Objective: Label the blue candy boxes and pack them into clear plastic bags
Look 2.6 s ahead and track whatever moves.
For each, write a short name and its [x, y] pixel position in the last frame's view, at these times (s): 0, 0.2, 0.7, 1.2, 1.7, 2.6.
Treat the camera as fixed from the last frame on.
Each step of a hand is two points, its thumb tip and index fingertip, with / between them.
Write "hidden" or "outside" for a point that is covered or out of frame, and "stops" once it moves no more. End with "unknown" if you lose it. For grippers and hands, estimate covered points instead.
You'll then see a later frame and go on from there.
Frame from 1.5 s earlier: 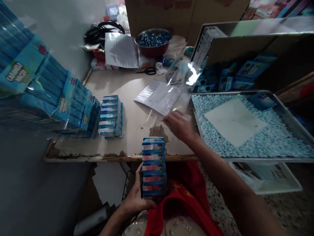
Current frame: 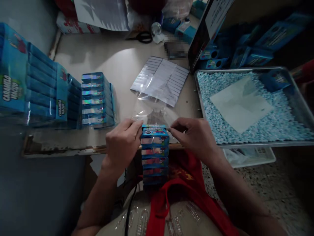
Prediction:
clear plastic bag: [157, 107] [158, 113] [156, 116] [156, 119] [157, 129] [157, 138]
left hand: [141, 126]/[143, 123] [138, 132]/[140, 133] [137, 145]/[136, 145] [138, 142]/[138, 142] [144, 158]/[144, 163] [146, 168]/[145, 160]
right hand: [169, 129]/[171, 132] [171, 135]/[168, 138] [169, 140]/[169, 143] [168, 146]/[163, 147] [178, 166]/[179, 172] [171, 167]/[167, 145]

